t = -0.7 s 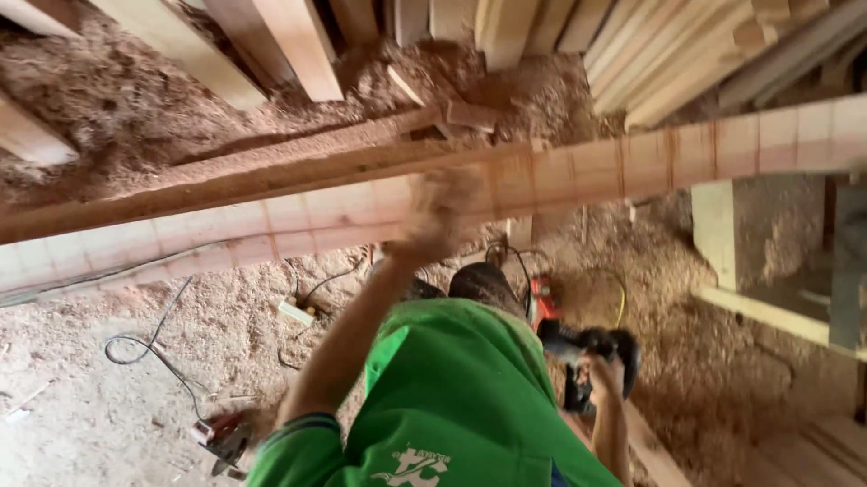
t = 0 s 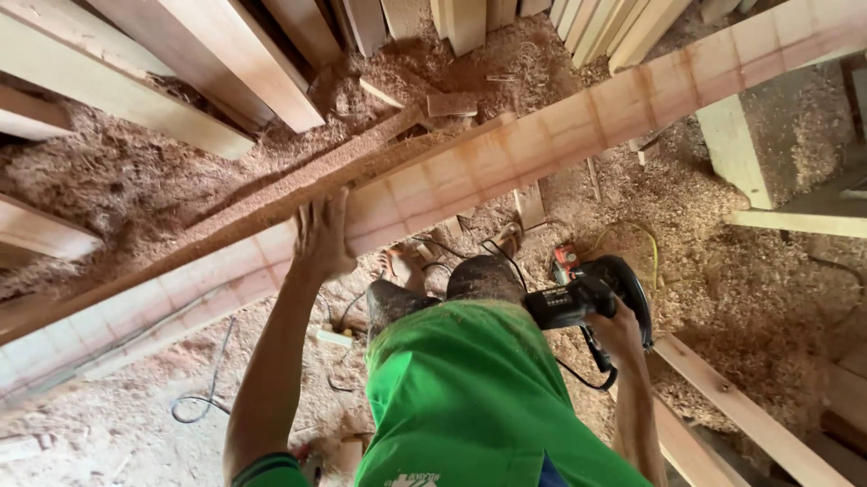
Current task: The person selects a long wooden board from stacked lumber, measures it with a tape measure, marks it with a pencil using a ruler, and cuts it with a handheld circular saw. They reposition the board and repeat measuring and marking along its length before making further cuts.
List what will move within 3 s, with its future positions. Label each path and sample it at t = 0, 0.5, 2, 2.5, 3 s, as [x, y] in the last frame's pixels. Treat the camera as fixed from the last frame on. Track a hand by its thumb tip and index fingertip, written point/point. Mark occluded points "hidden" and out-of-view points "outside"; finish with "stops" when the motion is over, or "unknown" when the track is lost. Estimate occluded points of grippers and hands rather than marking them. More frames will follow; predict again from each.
black circular saw: [596, 300] [607, 301] [621, 219] [586, 204] [582, 206]
long wooden board: [427, 192] [423, 192] [501, 140] [485, 146] [489, 153]
left hand: [343, 258]/[340, 190] [352, 273]/[323, 193] [389, 151]/[371, 155] [380, 154]/[372, 175] [376, 164]/[371, 186]
right hand: [587, 317]/[590, 295] [593, 319]/[606, 280] [652, 277]/[659, 264] [620, 255]/[625, 248] [616, 255]/[622, 241]

